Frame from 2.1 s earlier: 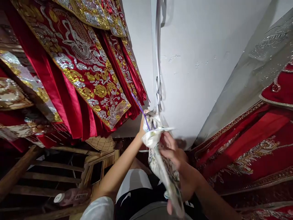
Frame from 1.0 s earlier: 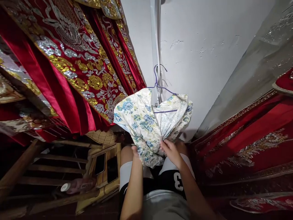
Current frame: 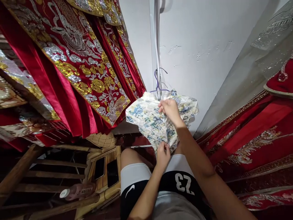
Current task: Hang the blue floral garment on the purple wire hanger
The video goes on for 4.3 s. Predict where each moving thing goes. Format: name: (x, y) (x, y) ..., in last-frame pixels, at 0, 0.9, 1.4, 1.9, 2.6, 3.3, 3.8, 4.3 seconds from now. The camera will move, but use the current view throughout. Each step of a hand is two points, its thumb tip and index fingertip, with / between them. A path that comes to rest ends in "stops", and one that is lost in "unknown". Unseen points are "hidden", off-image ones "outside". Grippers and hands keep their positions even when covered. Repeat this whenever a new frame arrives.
blue floral garment: (160, 121) (152, 117) (160, 132) (166, 153) (158, 132) (161, 133) (166, 123) (162, 126)
purple wire hanger: (159, 90) (159, 90) (159, 90) (159, 90) (159, 90) (161, 96) (156, 88) (157, 91)
left hand: (168, 146)/(168, 149) (113, 100)/(117, 100) (134, 128)/(135, 131) (168, 142)/(167, 129) (133, 133)/(133, 135) (138, 102)/(141, 101) (130, 95)/(130, 96) (138, 99)/(138, 103)
right hand: (160, 102)/(158, 107) (161, 123)/(162, 128) (168, 146)/(172, 154) (169, 134)/(160, 141) (175, 112)/(174, 114) (182, 114)/(183, 97) (187, 100)/(189, 107) (189, 106)/(177, 106)

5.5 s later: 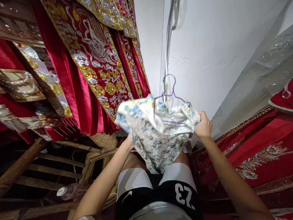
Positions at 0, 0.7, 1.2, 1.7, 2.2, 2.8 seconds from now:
blue floral garment: (157, 131) (158, 132) (162, 132) (162, 132) (162, 132) (161, 127)
left hand: (148, 121)/(152, 121) (155, 148)/(152, 141) (156, 150)/(153, 142) (156, 152)/(152, 143) (155, 151)/(151, 143) (165, 153)/(164, 150)
right hand: (190, 120)/(194, 117) (164, 146)/(163, 137) (166, 147)/(166, 154) (165, 149)/(168, 152) (166, 151)/(171, 157) (165, 151)/(166, 158)

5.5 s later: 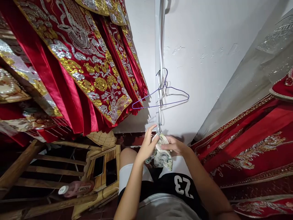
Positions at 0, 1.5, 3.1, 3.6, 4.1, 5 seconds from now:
blue floral garment: (162, 154) (167, 124) (140, 151) (151, 115) (156, 127) (161, 119)
left hand: (159, 137)/(161, 131) (133, 95)/(131, 95) unknown

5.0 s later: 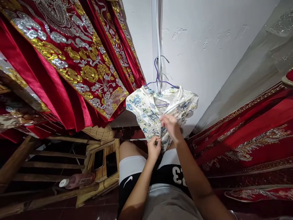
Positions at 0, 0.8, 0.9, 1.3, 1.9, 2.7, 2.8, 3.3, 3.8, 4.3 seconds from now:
blue floral garment: (159, 113) (158, 119) (157, 117) (156, 112) (168, 134) (169, 140) (168, 140) (157, 132) (162, 126) (156, 125)
purple wire hanger: (159, 86) (159, 86) (159, 86) (159, 86) (159, 86) (159, 86) (159, 86) (159, 86) (159, 86) (166, 92)
left hand: (160, 140)/(161, 142) (158, 95)/(160, 96) (152, 92)/(154, 93) (120, 108)/(122, 103) (168, 132)/(171, 133) (158, 142)/(160, 133) (160, 142)/(161, 130) (134, 130)/(135, 130) (132, 115)/(135, 113) (139, 95)/(143, 93)
right hand: (160, 117)/(159, 122) (160, 97)/(161, 103) (159, 102)/(162, 108) (160, 124)/(162, 130) (170, 119)/(158, 124) (170, 130)/(171, 127) (168, 131)/(169, 129) (168, 106)/(164, 98) (186, 108)/(185, 109) (180, 112)/(178, 99)

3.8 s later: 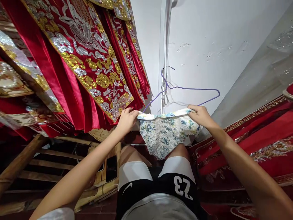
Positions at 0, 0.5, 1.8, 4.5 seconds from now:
blue floral garment: (165, 131) (160, 130) (163, 124) (157, 125)
purple wire hanger: (175, 97) (171, 99) (163, 91) (167, 96)
left hand: (136, 118)/(139, 117) (145, 100)/(148, 98) (133, 108)/(133, 112) (145, 139)/(141, 134)
right hand: (189, 115)/(188, 116) (184, 118)/(182, 105) unknown

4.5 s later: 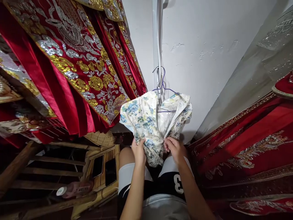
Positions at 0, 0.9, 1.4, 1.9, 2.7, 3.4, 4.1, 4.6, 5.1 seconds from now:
blue floral garment: (155, 125) (163, 121) (162, 124) (160, 121) (159, 149) (157, 140) (155, 133) (171, 124) (165, 123)
purple wire hanger: (163, 97) (162, 90) (162, 90) (162, 90) (162, 90) (162, 90) (168, 99) (162, 90) (160, 90)
left hand: (143, 140)/(139, 136) (166, 146)/(167, 148) (162, 99)/(163, 101) unknown
right hand: (163, 138)/(166, 145) (161, 96)/(162, 99) (163, 104)/(165, 107) (164, 132)/(165, 136) unknown

